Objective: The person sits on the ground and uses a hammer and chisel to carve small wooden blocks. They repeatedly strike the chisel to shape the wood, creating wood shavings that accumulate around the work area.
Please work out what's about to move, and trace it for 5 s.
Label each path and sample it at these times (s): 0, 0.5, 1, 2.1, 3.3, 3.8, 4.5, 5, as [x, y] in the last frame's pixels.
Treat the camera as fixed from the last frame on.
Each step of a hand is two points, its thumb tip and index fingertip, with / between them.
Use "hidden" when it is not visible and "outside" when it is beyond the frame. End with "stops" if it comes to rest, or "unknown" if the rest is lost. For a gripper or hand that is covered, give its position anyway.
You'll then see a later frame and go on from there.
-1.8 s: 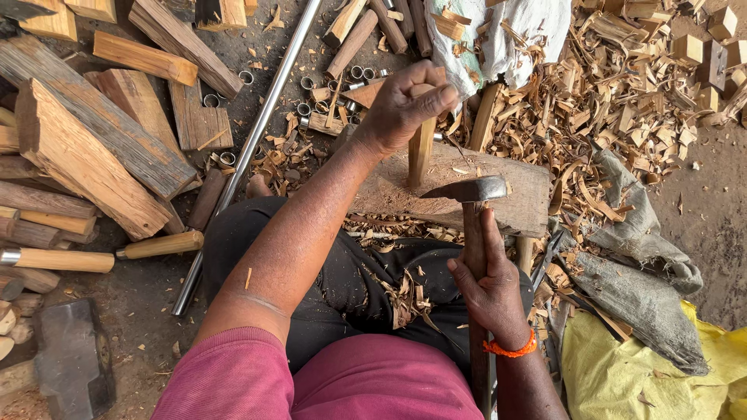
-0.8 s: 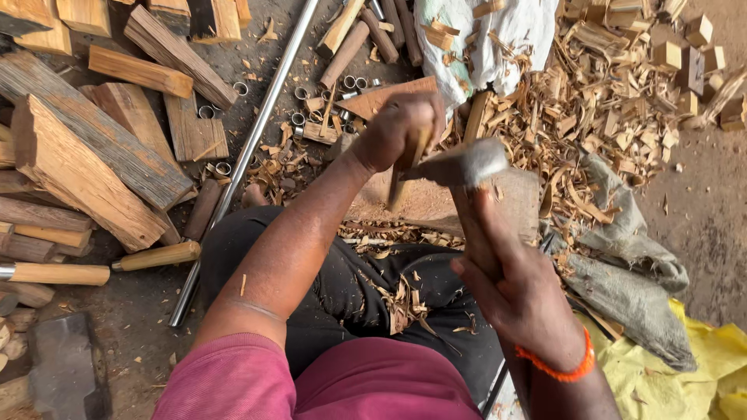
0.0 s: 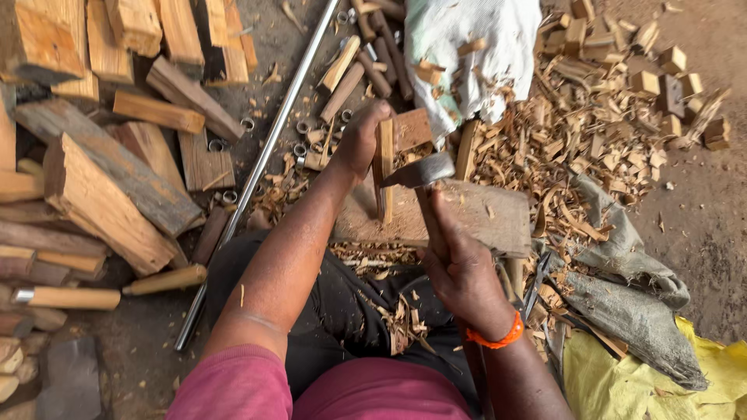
steel-headed adze with wooden handle: [434, 216] [501, 237] [484, 238] [432, 236] [521, 243] [458, 246] [455, 255] [461, 257]
short rough-hewn wooden handle blank: [385, 169] [398, 176] [396, 172] [394, 167] [400, 177] [392, 170] [384, 172] [393, 176]
left hand: [382, 107]/[391, 125] [412, 132]/[419, 153] [403, 123]/[413, 144] [401, 112]/[409, 135] [428, 118]/[418, 131] [404, 106]/[400, 116] [390, 105]/[409, 134] [405, 116]/[417, 138]
right hand: [425, 251]/[442, 192] [455, 266]/[502, 181] [446, 269]/[478, 194] [418, 263]/[433, 192] [483, 279]/[534, 199] [450, 284]/[467, 226] [437, 284]/[467, 229] [440, 283]/[470, 227]

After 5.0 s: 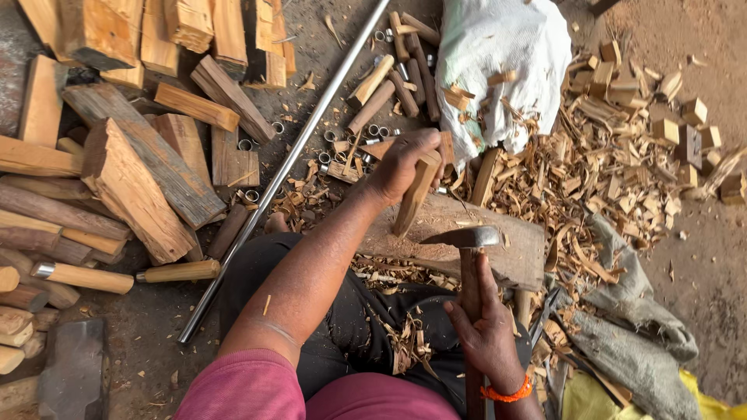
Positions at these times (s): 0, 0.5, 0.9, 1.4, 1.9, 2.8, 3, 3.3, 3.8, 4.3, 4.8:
steel-headed adze with wooden handle: [472, 282] [486, 279] [488, 278] [453, 272] [401, 254] [463, 291] [463, 291] [471, 282] [474, 278] [466, 268] [478, 253]
short rough-hewn wooden handle blank: [416, 195] [431, 193] [435, 193] [396, 194] [373, 192] [390, 199] [403, 208] [412, 203] [412, 189] [406, 199] [411, 204]
left hand: [435, 138]/[443, 160] [450, 129]/[460, 149] [454, 129]/[462, 154] [403, 139]/[409, 163] [375, 160]/[377, 170] [405, 168]/[403, 177] [422, 182]/[421, 194] [427, 159]/[429, 176] [412, 122]/[433, 161] [422, 157]/[422, 171] [428, 165]/[431, 181]
right hand: [449, 306]/[485, 254] [460, 301]/[497, 252] [463, 298]/[502, 249] [433, 299]/[466, 250] [401, 284]/[416, 231] outside [504, 338]/[501, 318] [449, 302]/[486, 264] [456, 303]/[491, 263] [451, 306]/[474, 250] [462, 302]/[488, 230]

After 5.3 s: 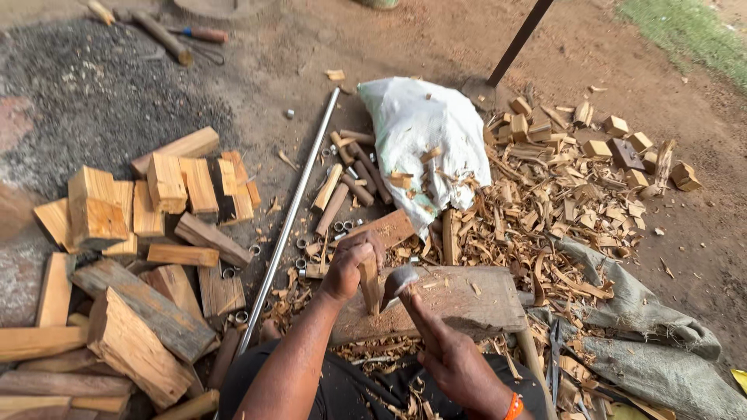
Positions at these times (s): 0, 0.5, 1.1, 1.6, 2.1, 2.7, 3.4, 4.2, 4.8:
steel-headed adze with wooden handle: [421, 317] [416, 320] [452, 368] [452, 368] [407, 318] [408, 318] [406, 322] [411, 331] [404, 314]
short rough-hewn wooden handle blank: [370, 283] [361, 277] [368, 279] [380, 274] [357, 272] [374, 273] stops
left hand: [367, 248]/[376, 258] [353, 248]/[365, 257] [359, 238]/[373, 253] [381, 237]/[394, 256] [333, 229]/[356, 243] [370, 231]/[385, 253] stops
right hand: [424, 361]/[421, 299] [409, 346]/[415, 293] [707, 253]/[664, 167] outside/[627, 341] [415, 375]/[420, 335] [409, 373]/[417, 333] [407, 377]/[414, 339] [413, 379]/[430, 319] [412, 365]/[420, 313]

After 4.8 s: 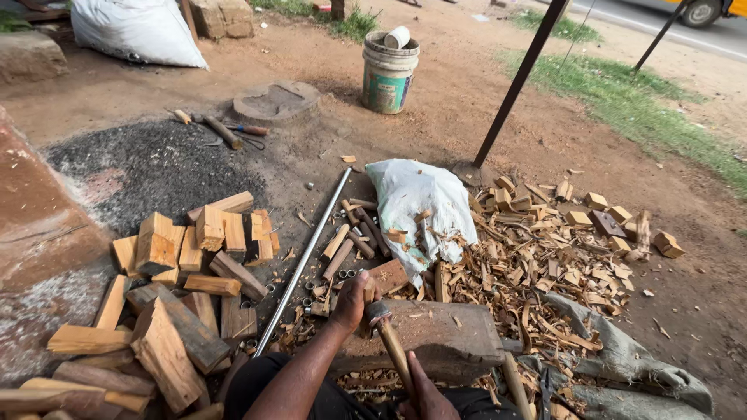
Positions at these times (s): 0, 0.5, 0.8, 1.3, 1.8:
short rough-hewn wooden handle blank: [368, 303] [376, 307] [373, 309] [344, 304] [343, 306]
left hand: [365, 267]/[378, 291] [388, 263]/[394, 286] [380, 267]/[389, 289] [311, 263]/[336, 277] [309, 266]/[333, 278]

